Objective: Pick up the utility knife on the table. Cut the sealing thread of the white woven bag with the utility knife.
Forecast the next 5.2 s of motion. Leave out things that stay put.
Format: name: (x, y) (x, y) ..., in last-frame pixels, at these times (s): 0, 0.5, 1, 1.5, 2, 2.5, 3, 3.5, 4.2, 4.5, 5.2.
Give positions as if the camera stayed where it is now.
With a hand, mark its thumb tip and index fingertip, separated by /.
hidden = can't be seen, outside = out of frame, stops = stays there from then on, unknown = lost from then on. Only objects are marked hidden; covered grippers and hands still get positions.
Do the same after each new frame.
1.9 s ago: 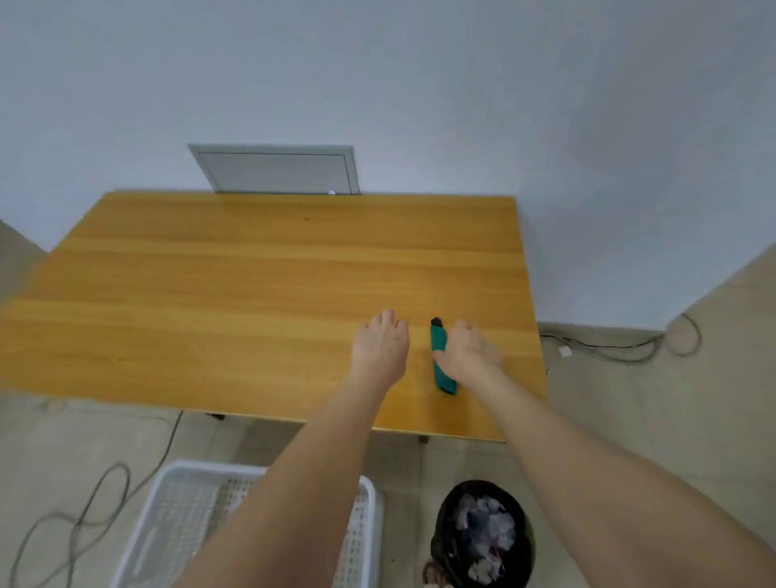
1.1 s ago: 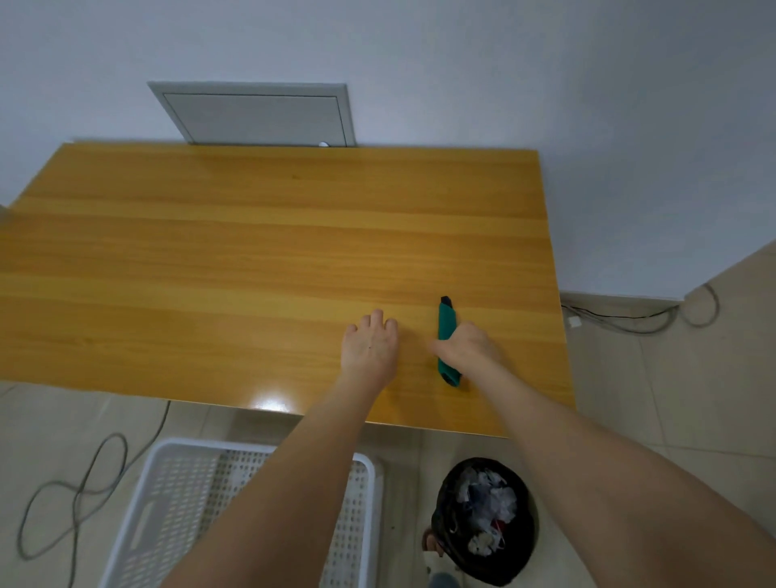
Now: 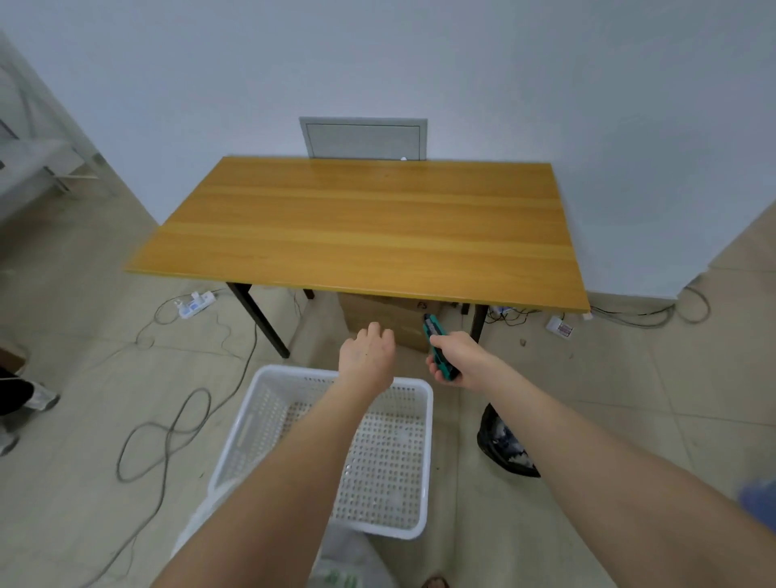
green utility knife: (439, 347) (430, 558) outside outside outside outside outside outside (318, 569) (315, 587) outside
white woven bag: (327, 564) (327, 564) (327, 564) (327, 564) (327, 564) (327, 564) (294, 552) (309, 534) (335, 535) (341, 547) (348, 551)
left hand: (381, 355)/(385, 337) (356, 583)/(366, 535) outside outside outside outside outside (231, 573)/(232, 561) (277, 581)/(271, 572) (284, 576)/(288, 584) (284, 587)/(271, 580)
right hand: (432, 338)/(435, 341) (428, 562)/(422, 549) outside outside outside outside outside (256, 585)/(284, 573) (302, 550)/(307, 558) (286, 581)/(306, 580) (298, 584)/outside

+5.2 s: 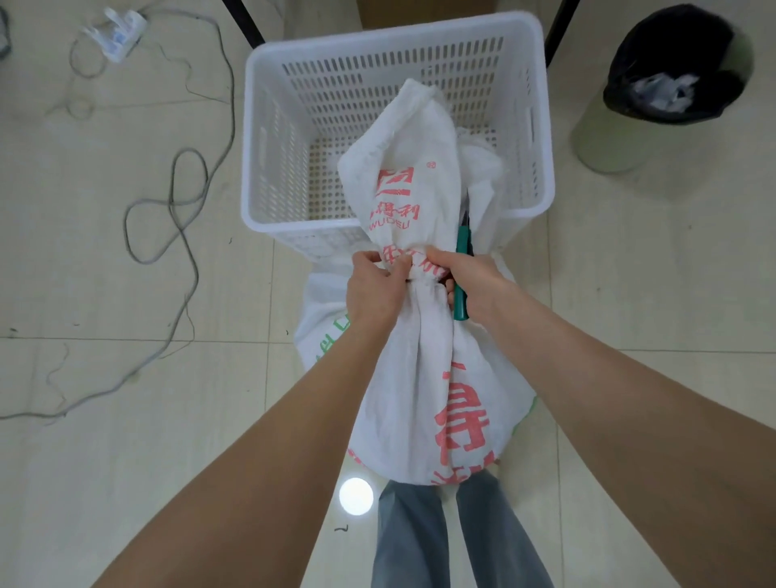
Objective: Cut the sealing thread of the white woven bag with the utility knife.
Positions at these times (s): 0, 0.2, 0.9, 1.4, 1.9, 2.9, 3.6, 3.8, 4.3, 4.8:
green utility knife: (463, 257) (459, 249) (453, 246) (446, 249) (445, 249) (436, 264) (437, 257) (436, 254) stops
white woven bag: (421, 285) (420, 280) (422, 280) (418, 284) (418, 282) (412, 284) (412, 278) stops
white sealing thread: (420, 276) (422, 272) hidden hidden hidden (408, 271) (409, 268) (409, 265) stops
left hand: (405, 254)/(380, 257) (409, 272)/(405, 269) (407, 272)/(399, 274) (402, 264)/(394, 265) (404, 263)/(396, 268) (396, 261)/(397, 263) (401, 261)/(398, 260) (397, 261)/(393, 262) stops
right hand: (423, 252)/(433, 266) (425, 242)/(434, 257) (420, 238)/(432, 249) (402, 260)/(427, 250) (407, 259)/(427, 255) (404, 271)/(423, 267) (412, 267)/(422, 271) (409, 261)/(420, 267) stops

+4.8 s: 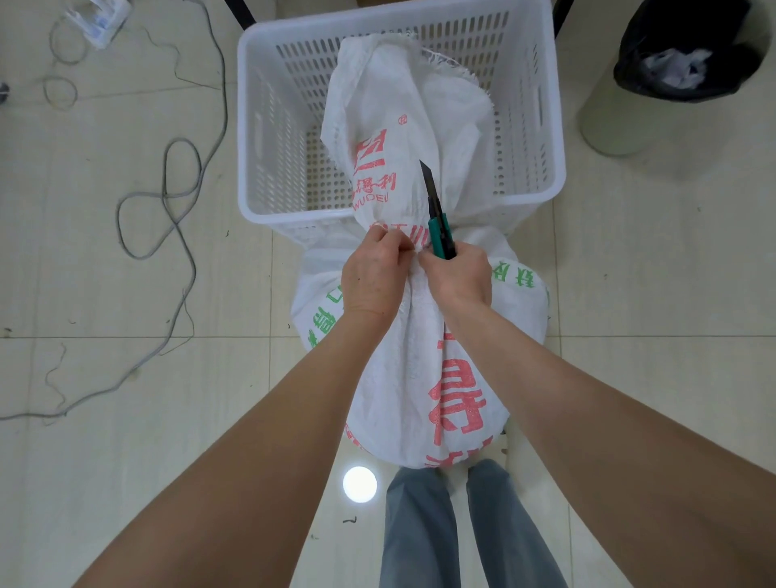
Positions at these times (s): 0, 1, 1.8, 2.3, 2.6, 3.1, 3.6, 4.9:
green utility knife: (443, 240) (437, 328) (437, 331) (434, 328) (440, 326) (435, 322) stops
white woven bag: (416, 264) (414, 259) (413, 257) (412, 256) (412, 257) (409, 255) stops
left hand: (404, 246)/(403, 247) (396, 242)/(396, 243) (401, 236)/(400, 238) (400, 233)/(396, 236) (400, 232)/(395, 233) (396, 237)/(395, 238) stops
right hand: (423, 246)/(427, 253) (431, 303)/(416, 311) (426, 307)/(412, 318) (425, 305)/(414, 318) (425, 304)/(427, 330) (419, 302)/(420, 327) (416, 298)/(420, 315) (421, 303)/(428, 322)

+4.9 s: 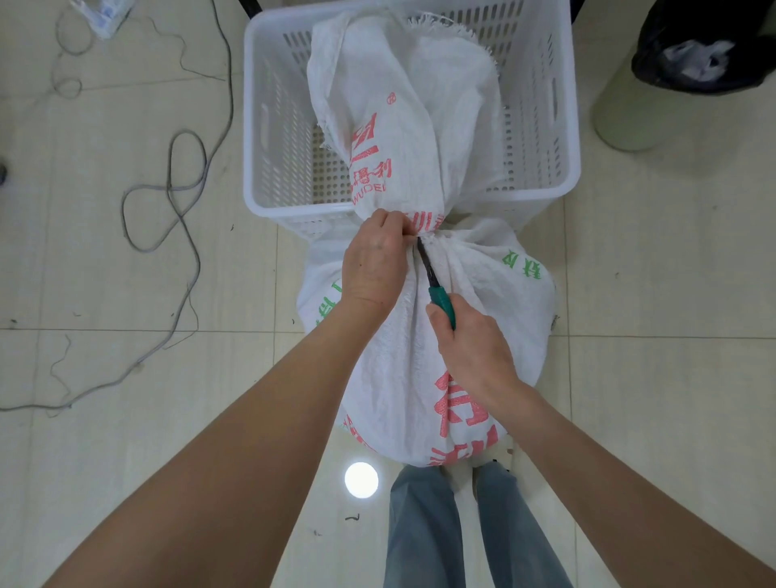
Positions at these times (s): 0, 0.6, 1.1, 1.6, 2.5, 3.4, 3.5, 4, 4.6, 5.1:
green utility knife: (446, 315) (448, 321) (444, 314) (449, 314) (467, 236) (472, 239) (479, 250) (465, 337) (459, 333) (459, 330)
white woven bag: (417, 249) (418, 250) (417, 246) (419, 246) (426, 256) (429, 257) (433, 255) (429, 253) stops
white sealing thread: (421, 235) (420, 237) (419, 232) (422, 232) (426, 246) stops
right hand: (431, 300)/(438, 319) (431, 304)/(436, 333) (428, 296)/(431, 316) (431, 296)/(432, 324) (425, 245)/(453, 234) (439, 239)/(454, 233) (459, 235)/(460, 248) (443, 320)/(449, 342) (436, 315)/(427, 330) (435, 309)/(424, 325)

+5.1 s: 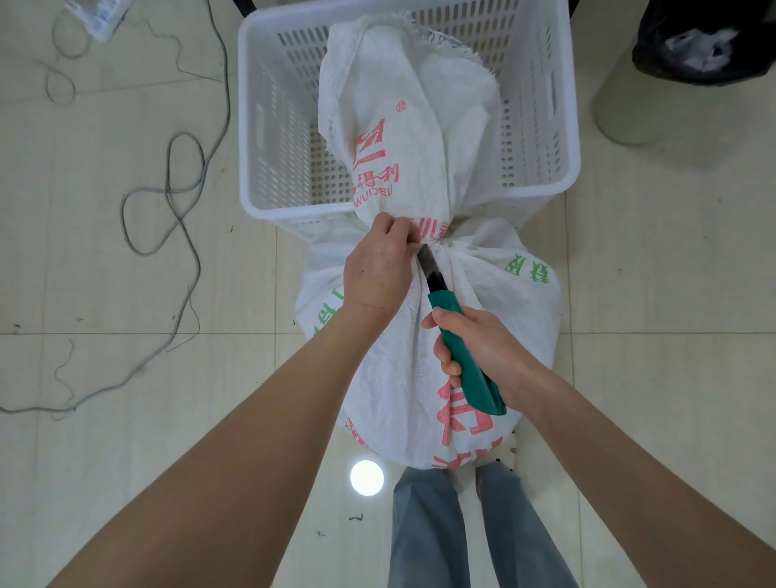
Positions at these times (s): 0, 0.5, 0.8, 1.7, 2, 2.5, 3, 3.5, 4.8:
green utility knife: (456, 332) (457, 331) (456, 332) (445, 322) (440, 317) (441, 311) (440, 310) (440, 310) (446, 234)
white sealing thread: (426, 242) (424, 241) (424, 240) (423, 236) (422, 235) (421, 233) (415, 232) (416, 234) (404, 238)
left hand: (409, 235)/(406, 237) (404, 236)/(404, 236) (404, 236)/(403, 236) (405, 234)/(404, 234) (403, 233)/(403, 234) (402, 233)/(403, 234) (397, 235)/(400, 235) (399, 234)/(400, 235) (391, 238)/(390, 239)
right hand: (431, 311)/(421, 328) (434, 322)/(440, 336) (430, 317)/(427, 328) (425, 309)/(432, 328) (426, 307)/(430, 319) (426, 298)/(430, 312) (423, 297)/(432, 316) (425, 299)/(432, 318) (407, 233)/(436, 225)

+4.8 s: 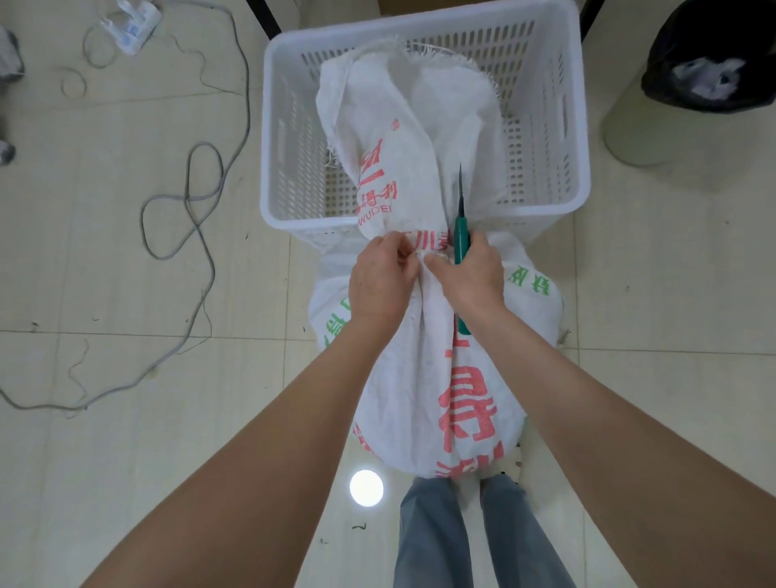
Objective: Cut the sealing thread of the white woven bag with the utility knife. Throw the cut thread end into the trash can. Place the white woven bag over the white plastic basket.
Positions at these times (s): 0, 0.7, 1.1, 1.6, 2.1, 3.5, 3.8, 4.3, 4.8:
green utility knife: (462, 251) (484, 247) (548, 226) (594, 131) outside outside outside outside (658, 52)
white sealing thread: (422, 253) (390, 218) (407, 165) (500, 121) outside hidden hidden hidden hidden
left hand: (409, 253)/(408, 254) (377, 219)/(378, 226) (386, 138)/(399, 142) (465, 90)/(470, 73) outside outside outside outside (594, 15)/(624, 41)
right hand: (425, 249)/(452, 241) (458, 233)/(467, 236) (496, 207)/(510, 225) (519, 146)/(530, 151) outside outside outside (660, 7)/(633, 6) (688, 78)/(635, 51)

